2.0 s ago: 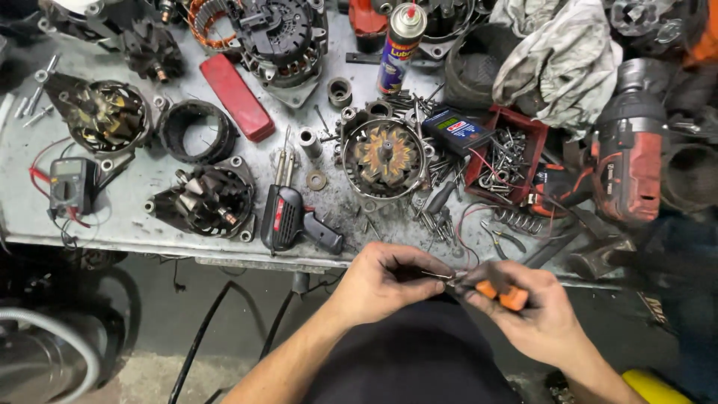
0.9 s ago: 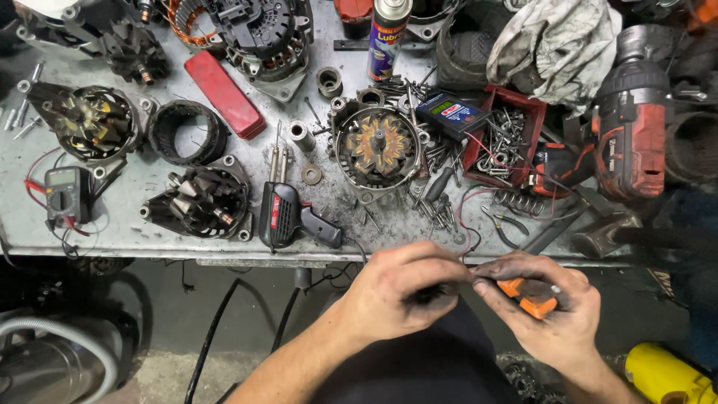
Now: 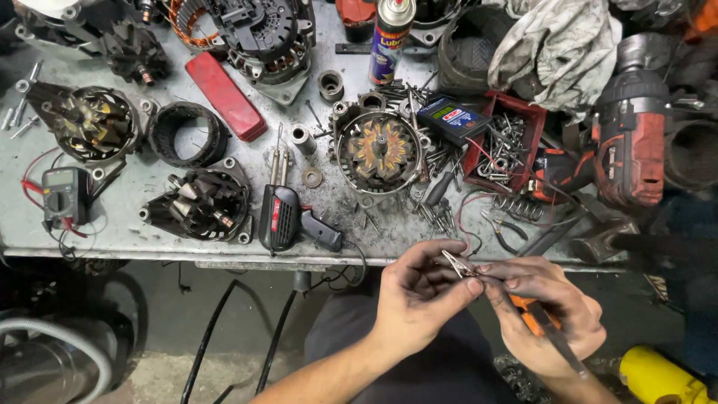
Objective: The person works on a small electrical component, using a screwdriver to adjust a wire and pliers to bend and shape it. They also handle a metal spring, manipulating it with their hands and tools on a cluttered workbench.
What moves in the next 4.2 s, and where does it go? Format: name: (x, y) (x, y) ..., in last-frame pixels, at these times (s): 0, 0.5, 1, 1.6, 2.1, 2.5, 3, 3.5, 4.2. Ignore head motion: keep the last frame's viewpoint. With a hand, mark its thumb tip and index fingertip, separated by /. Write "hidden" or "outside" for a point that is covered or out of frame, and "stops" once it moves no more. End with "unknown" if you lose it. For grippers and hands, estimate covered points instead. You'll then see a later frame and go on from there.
orange-handled needle-nose pliers: (538, 316) (539, 325) (547, 285) (524, 294) (534, 264) (513, 266) (509, 273) (525, 269) (529, 289)
left hand: (475, 291)/(464, 249) (464, 283)/(464, 271) (456, 287)/(468, 250) (459, 282)/(456, 271) (468, 276)/(465, 239) (463, 287)/(458, 246) (444, 277)/(455, 253) (453, 289)/(456, 248) (456, 292)/(464, 255)
right hand: (483, 287)/(517, 284) (482, 291)/(516, 288) (492, 281)/(519, 268) (479, 283)/(501, 272) (484, 273)/(506, 249) (478, 273)/(489, 252) (473, 282)/(482, 263) (497, 283)/(501, 258) (544, 302)/(521, 266)

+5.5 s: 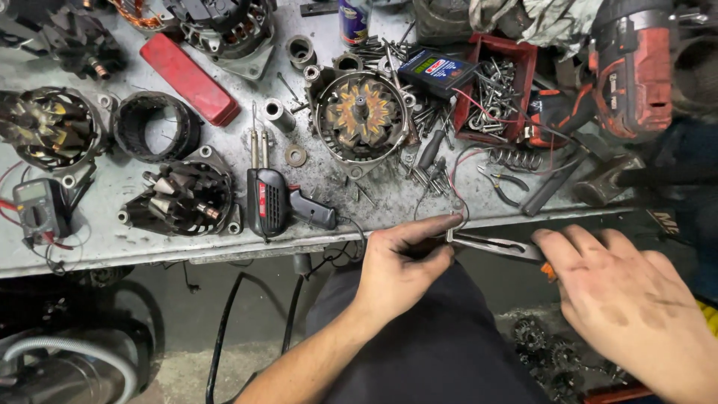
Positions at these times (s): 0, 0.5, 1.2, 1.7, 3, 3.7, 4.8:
orange-handled needle-nose pliers: (540, 258) (539, 263) (520, 296) (522, 295) (510, 204) (500, 200) (490, 213)
metal alligator clip with thin wire: (450, 236) (440, 235) (445, 231) (447, 231) (460, 236) (460, 243) (454, 250)
left hand: (445, 253)/(456, 219) (445, 255)/(451, 223) (443, 247)/(452, 215) (445, 246)/(453, 214) (452, 257)/(434, 244) (451, 255)/(433, 245) (444, 253)/(447, 236)
right hand: (574, 296)/(547, 235) (578, 300)/(545, 235) (536, 325)/(526, 285) (536, 329)/(529, 286) (473, 252)/(483, 206) (472, 237)/(478, 211) (465, 246)/(471, 216)

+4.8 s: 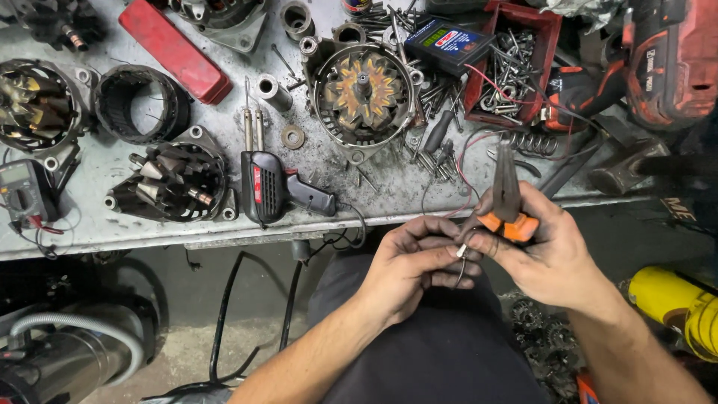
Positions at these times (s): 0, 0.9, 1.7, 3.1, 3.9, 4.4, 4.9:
orange-handled needle-nose pliers: (508, 219) (516, 195) (491, 159) stops
metal alligator clip with thin wire: (462, 249) (444, 230) (435, 203) (443, 186) (449, 193) (450, 198) (453, 198)
coiled metal wire spring: (533, 144) (533, 144) (549, 138) (550, 179) (532, 234) (529, 241) (534, 242)
left hand: (452, 252)/(456, 233) (436, 246)/(440, 219) (438, 218)/(428, 183) (440, 205)/(438, 170) (444, 211)/(444, 173) (448, 217)/(450, 179) (448, 218)/(450, 179)
right hand: (475, 245)/(483, 213) (508, 215)/(513, 181) (526, 156)/(536, 133) (542, 200)/(562, 165) (511, 242)/(511, 202) (510, 252)/(509, 209) (516, 253)/(517, 204)

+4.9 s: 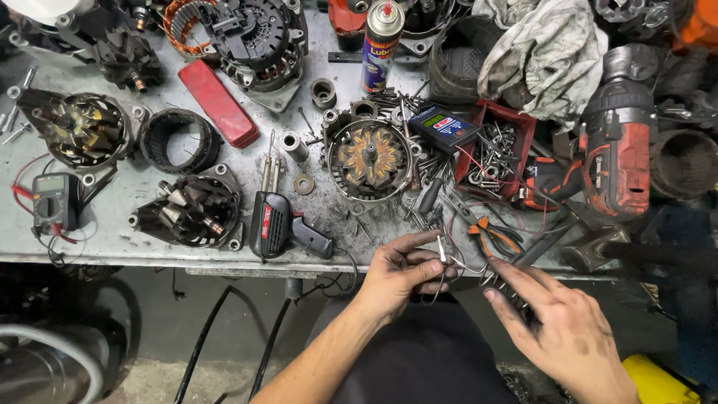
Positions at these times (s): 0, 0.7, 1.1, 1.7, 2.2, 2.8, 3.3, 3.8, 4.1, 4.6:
coiled metal wire spring: (507, 292) (506, 298) (500, 301) (496, 302) (498, 300) (510, 293) (500, 293) (503, 293) (528, 305) (471, 235)
left hand: (437, 266)/(440, 233) (437, 264)/(440, 234) (439, 265)/(441, 236) (436, 265)/(438, 240) (437, 265)/(439, 240) (438, 265)/(442, 241) (439, 265)/(445, 242) (441, 266)/(446, 247) (436, 262)/(444, 249) (432, 264)/(439, 253)
right hand: (492, 301)/(494, 259) (491, 303)/(496, 265) (483, 304)/(492, 270) (486, 303)/(485, 267) (485, 301)/(491, 269) (501, 303)/(486, 273) (492, 303)/(491, 267) (502, 305)/(474, 275) (514, 323)/(528, 279) (449, 257)/(456, 228)

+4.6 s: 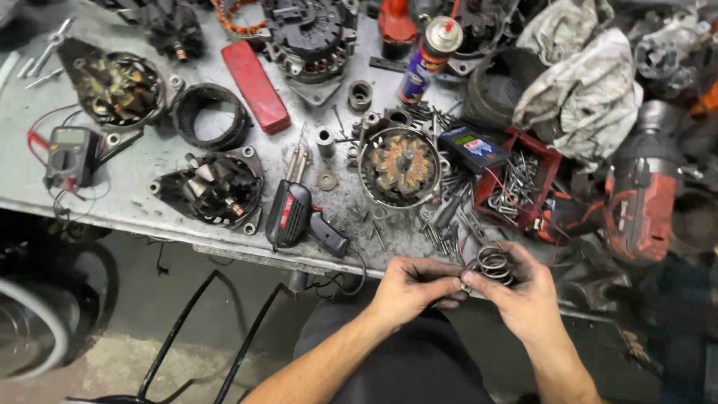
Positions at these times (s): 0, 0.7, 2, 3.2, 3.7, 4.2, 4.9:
metal alligator clip with thin wire: (464, 283) (394, 256) (389, 249) (396, 282) (398, 289) (391, 291) (395, 298)
coiled metal wire spring: (495, 264) (444, 221) (429, 260) (459, 277) (462, 268) (428, 305) (449, 302)
left hand: (455, 284)/(462, 275) (406, 273)/(405, 251) (382, 257)/(387, 240) (395, 294)/(401, 269) (398, 302)/(402, 271) (390, 302)/(391, 273) (392, 299)/(399, 280)
right hand: (470, 281)/(481, 254) (429, 246)/(431, 212) (408, 282)/(418, 257) (459, 303)/(447, 254) (459, 297)/(443, 254) (413, 320)/(415, 304) (454, 312)/(447, 282)

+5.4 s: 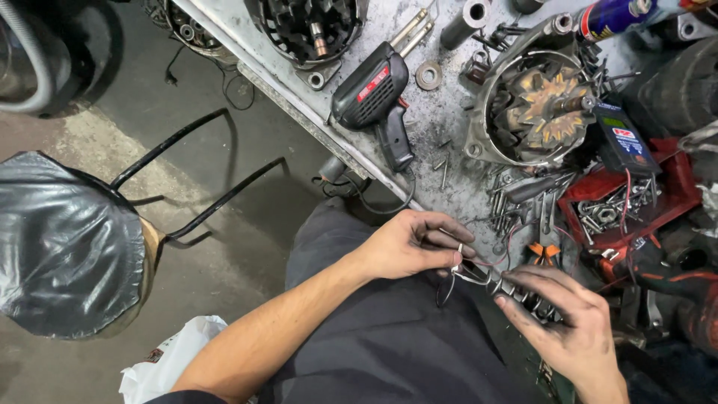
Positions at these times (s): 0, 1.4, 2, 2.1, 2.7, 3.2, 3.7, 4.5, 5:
metal alligator clip with thin wire: (458, 258) (449, 269) (444, 264) (444, 265) (446, 254) (452, 257) (446, 258) (452, 261) (450, 272)
coiled metal wire spring: (525, 299) (527, 288) (506, 273) (499, 282) (480, 272) (484, 276) (479, 279) (490, 290) (504, 307)
left hand: (455, 259)/(468, 241) (445, 259)/(462, 247) (445, 254)/(456, 245) (445, 256)/(457, 247) (441, 249)/(449, 240) (441, 266)/(457, 246) (444, 268)/(455, 246) (447, 274)/(466, 248) (441, 282)/(463, 260)
right hand: (501, 307)/(512, 276) (504, 298)/(509, 274) (494, 294)/(505, 251) (499, 282)/(488, 253) (445, 286)/(480, 263) (453, 283)/(490, 266) (450, 289)/(477, 269) (462, 298)/(492, 281) (491, 323)/(509, 295)

